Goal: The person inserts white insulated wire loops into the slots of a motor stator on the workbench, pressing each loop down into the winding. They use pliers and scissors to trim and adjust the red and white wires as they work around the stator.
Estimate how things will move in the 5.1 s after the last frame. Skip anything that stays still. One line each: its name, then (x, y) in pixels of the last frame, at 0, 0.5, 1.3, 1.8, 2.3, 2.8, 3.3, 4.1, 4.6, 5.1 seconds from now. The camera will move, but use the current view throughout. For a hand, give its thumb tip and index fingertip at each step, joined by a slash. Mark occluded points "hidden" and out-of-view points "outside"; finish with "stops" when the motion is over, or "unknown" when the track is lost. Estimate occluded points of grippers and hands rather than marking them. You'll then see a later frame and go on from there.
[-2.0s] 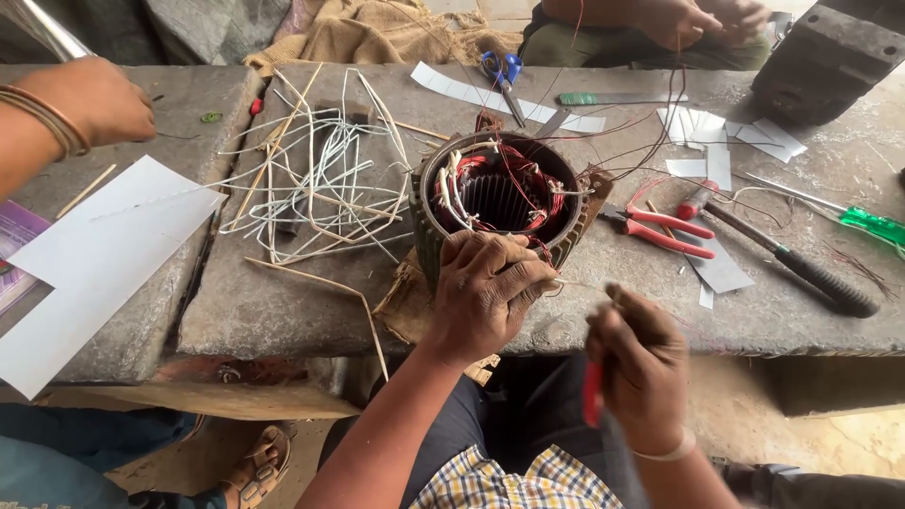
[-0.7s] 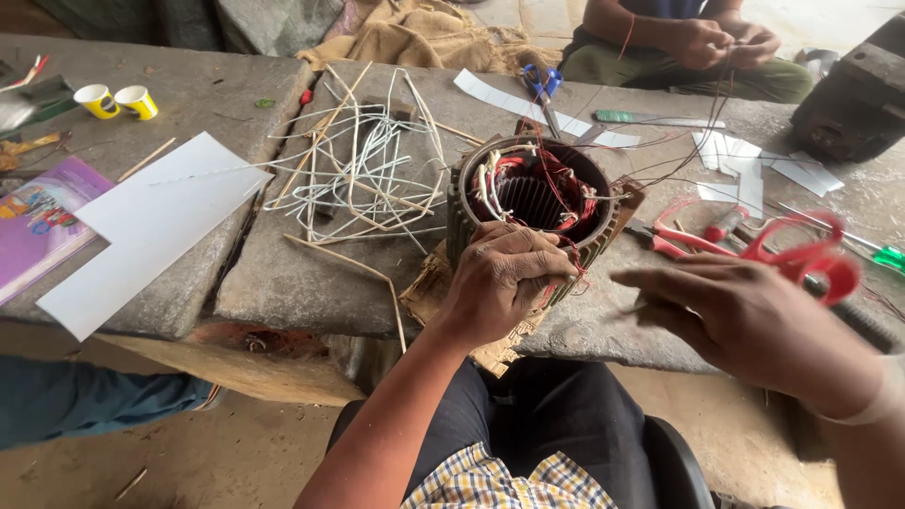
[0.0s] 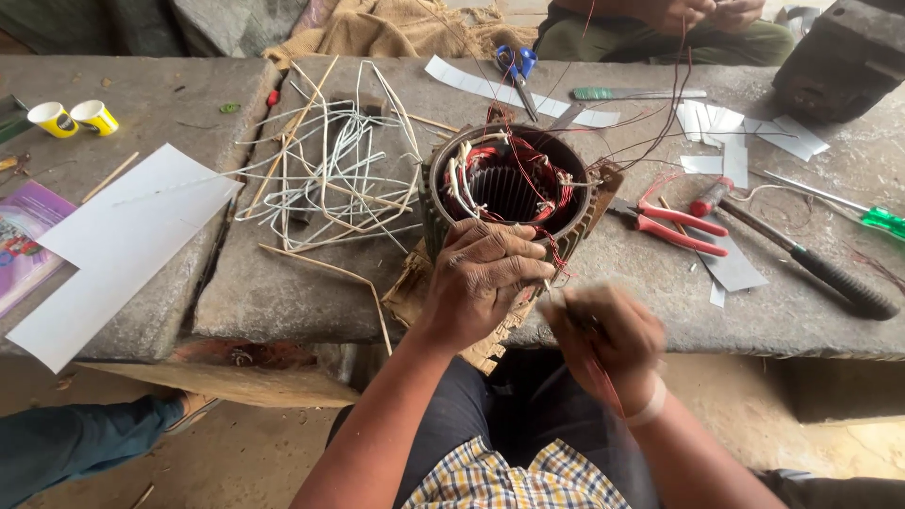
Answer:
red-handled scissors: (601, 375) (646, 344) (651, 345) (672, 227) (669, 241) (720, 282) (693, 215) (692, 246) (748, 189) (727, 236)
copper lead wires with white sleeve: (554, 294) (552, 296) (622, 311) (643, 310) (658, 341) (663, 289) stops
copper lead wires with white sleeve: (662, 134) (662, 134) (662, 134) (662, 134) (662, 134) (650, 137) (679, 239) (698, 260) (635, 221) (640, 232)
left hand: (540, 272)/(548, 269) (543, 285)/(547, 275) (548, 276)/(553, 266) (536, 269)/(546, 256) (538, 272)/(549, 265) (592, 203)/(606, 182) (595, 223)/(614, 215) (598, 224)/(612, 221) stops
right hand: (546, 304)/(571, 304) (596, 337)/(604, 327) (606, 346)/(604, 304) (569, 296)/(537, 264) (561, 296)/(537, 283) (691, 286)/(700, 263) (608, 245)/(626, 219) (600, 253)/(624, 240) (617, 254)/(641, 233) (609, 269)/(630, 250)

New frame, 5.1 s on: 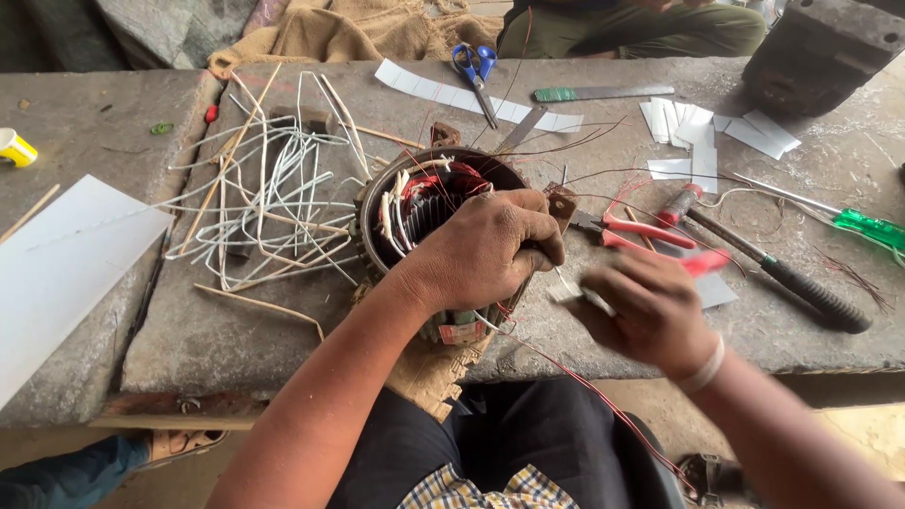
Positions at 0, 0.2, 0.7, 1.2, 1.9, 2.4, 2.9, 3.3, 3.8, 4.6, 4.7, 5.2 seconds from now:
red-handled scissors: (672, 271) (600, 292) (598, 311) (578, 349) (588, 336) (637, 376) (709, 216) (670, 168) (678, 170) (726, 291) (631, 361) (533, 349)
copper lead wires with white sleeve: (568, 286) (606, 303) (595, 302) (599, 267) (639, 260) (635, 289) (614, 320) (607, 321) (588, 318) (598, 310) (600, 307) (644, 306)
left hand: (541, 260)/(554, 257) (539, 259)/(551, 251) (546, 262)/(552, 254) (552, 253)/(557, 237) (555, 250)/(552, 240) (555, 253)/(560, 243) (550, 251)/(557, 255) (542, 251)/(563, 247) (532, 253)/(555, 254) (539, 267)/(549, 260) (538, 266)/(549, 255) (544, 252)/(546, 245)
right hand: (552, 307)/(574, 286) (548, 281)/(575, 272) (550, 281)/(569, 287) (566, 298)/(572, 251) (610, 269)/(610, 236) (616, 321)/(601, 274) (593, 278)/(595, 254) (566, 263)/(590, 249) (564, 267)/(593, 254) (640, 290)/(635, 263) (600, 296)/(604, 266) (566, 262)/(550, 259)

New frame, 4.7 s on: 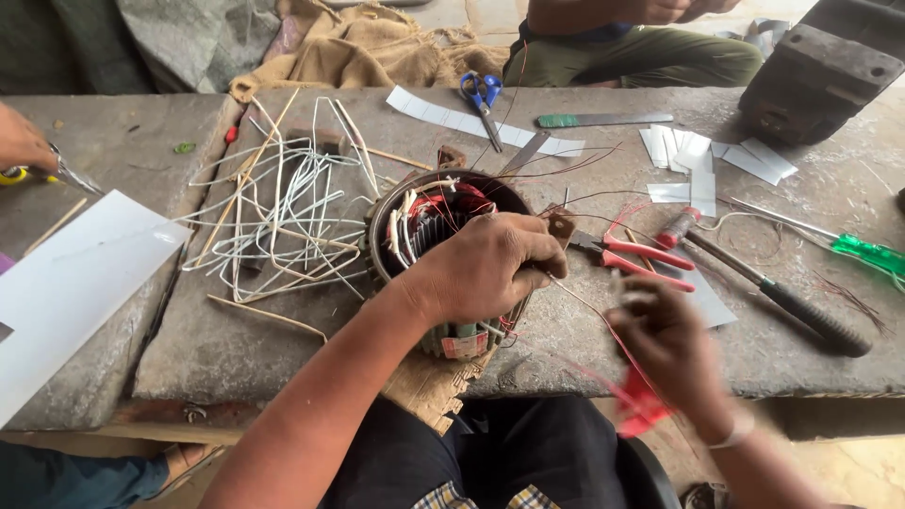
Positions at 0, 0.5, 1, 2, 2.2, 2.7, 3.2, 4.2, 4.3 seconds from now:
red-handled scissors: (639, 379) (542, 365) (556, 385) (568, 349) (563, 336) (682, 272) (732, 256) (605, 283) (659, 268)
copper lead wires with white sleeve: (608, 322) (645, 325) (641, 340) (652, 341) (652, 336) (619, 331) (587, 308) (619, 285) (669, 321)
left hand: (547, 283)/(558, 273) (553, 269)/(555, 262) (549, 262)/(554, 262) (557, 274)/(563, 262) (553, 273)/(566, 258) (560, 273)/(568, 264) (559, 277)/(567, 265) (559, 262)/(566, 257) (561, 265)/(567, 263)
right hand: (608, 314)/(612, 285) (575, 280)/(559, 277) (603, 290)/(592, 302) (568, 291)/(585, 293) (558, 278)/(575, 282) (578, 306)/(598, 271) (601, 336)/(616, 317) (580, 296)/(570, 267) (597, 296)/(595, 271)

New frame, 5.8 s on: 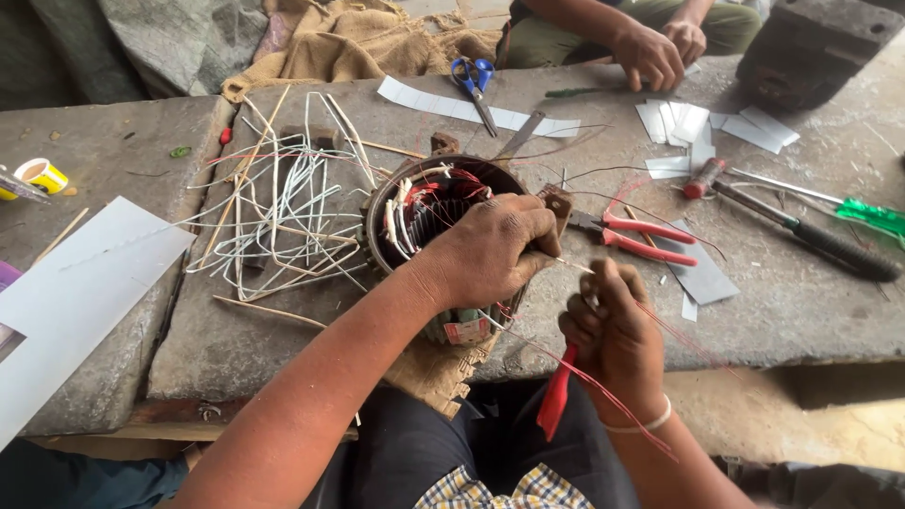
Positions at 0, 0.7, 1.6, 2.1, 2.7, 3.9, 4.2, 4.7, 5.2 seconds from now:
red-handled scissors: (564, 368) (558, 362) (711, 294) (607, 272) hidden (571, 355) (556, 337) (687, 204) (664, 267)
copper lead wires with white sleeve: (643, 308) (617, 295) (619, 290) (599, 275) (567, 253) (660, 324) (600, 280) (665, 334) (620, 238)
left hand: (546, 261)/(546, 249) (552, 260)/(550, 248) (554, 261)/(559, 257) (549, 248)/(554, 242) (549, 250)/(551, 242) (547, 261)/(547, 254) (542, 261)/(548, 255) (545, 257)/(563, 254) (550, 241)/(564, 241)
right hand: (608, 261)/(596, 262) (582, 276)/(582, 285) (626, 296)/(633, 286) (560, 281)/(551, 242) (628, 293)/(628, 266) (582, 278)/(591, 278) (562, 271)/(576, 275) (564, 262)/(574, 255) (635, 288)/(624, 257)

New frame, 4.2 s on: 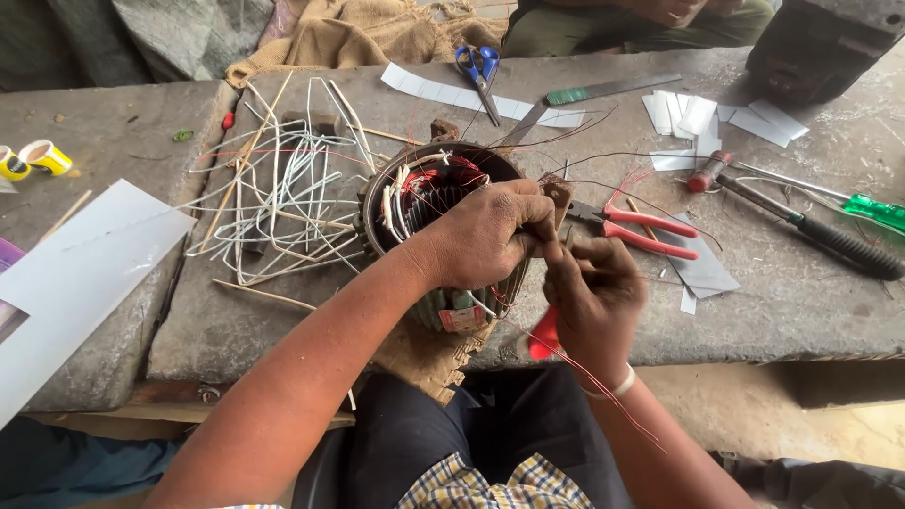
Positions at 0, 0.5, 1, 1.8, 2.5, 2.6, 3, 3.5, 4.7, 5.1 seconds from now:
red-handled scissors: (549, 325) (678, 193) (655, 256) (633, 299) (617, 330) (595, 319) (564, 264) (621, 382) (456, 411) (395, 437)
long bent beige insulation sleeve: (294, 303) (294, 303) (294, 303) (294, 303) (294, 303) (294, 303) (294, 303) (294, 303) (297, 318) (318, 317)
copper lead wires with white sleeve: (594, 269) (641, 323) (609, 228) (604, 215) (590, 205) (590, 198) (602, 197) (593, 162) hidden hidden
left hand: (537, 249)/(542, 242) (539, 245)/(558, 242) (544, 229)/(559, 229) (538, 225)/(544, 228) (539, 229)/(544, 229) (540, 231)/(544, 230) (544, 233)/(546, 226) (540, 215)/(557, 215) (355, 381)/(337, 371) (299, 379)/(316, 379)
right hand: (557, 259)/(570, 263) (558, 250)/(568, 243) (628, 277)/(617, 245) (632, 261)/(629, 220) (539, 314)/(534, 277) (552, 301)/(553, 263) (553, 260)/(551, 235) (622, 348)/(608, 329) (484, 456)/(467, 448) (430, 461)/(421, 460)

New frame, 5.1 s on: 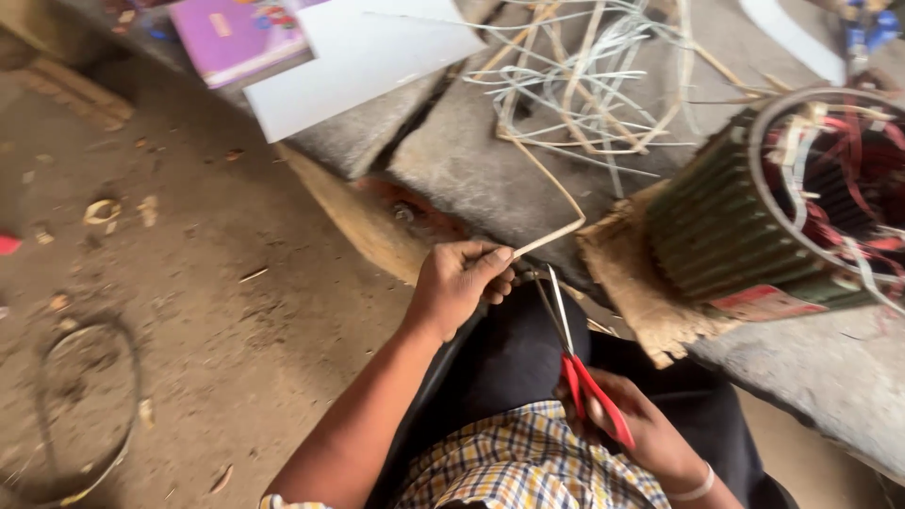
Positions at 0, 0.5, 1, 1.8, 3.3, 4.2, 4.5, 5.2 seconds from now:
red-handled scissors: (573, 361) (512, 275) (534, 299) outside stops
long bent beige insulation sleeve: (573, 209) (558, 200) (526, 196) stops
short cream insulation sleeve piece: hidden hidden hidden (703, 387) (587, 106) (754, 161) (819, 195) (827, 237)
copper lead wires with white sleeve: (884, 297) (884, 297) (884, 297) (884, 297) (656, 151) (779, 206) (811, 229) (888, 255)
left hand: (505, 253)/(513, 262) (495, 232)/(496, 248) (500, 216)/(512, 219) (705, 392)/(714, 384) (598, 127)/(605, 109) (768, 186)/(776, 166) (827, 210)/(836, 191) (835, 230)/(831, 219)
right hand: (589, 400)/(557, 389) (523, 310)/(502, 307) (540, 344)/(530, 338) (730, 425)/(758, 398) (700, 180)/(709, 159) (770, 238)/(790, 203) (792, 243)/(808, 236) (891, 265)/outside

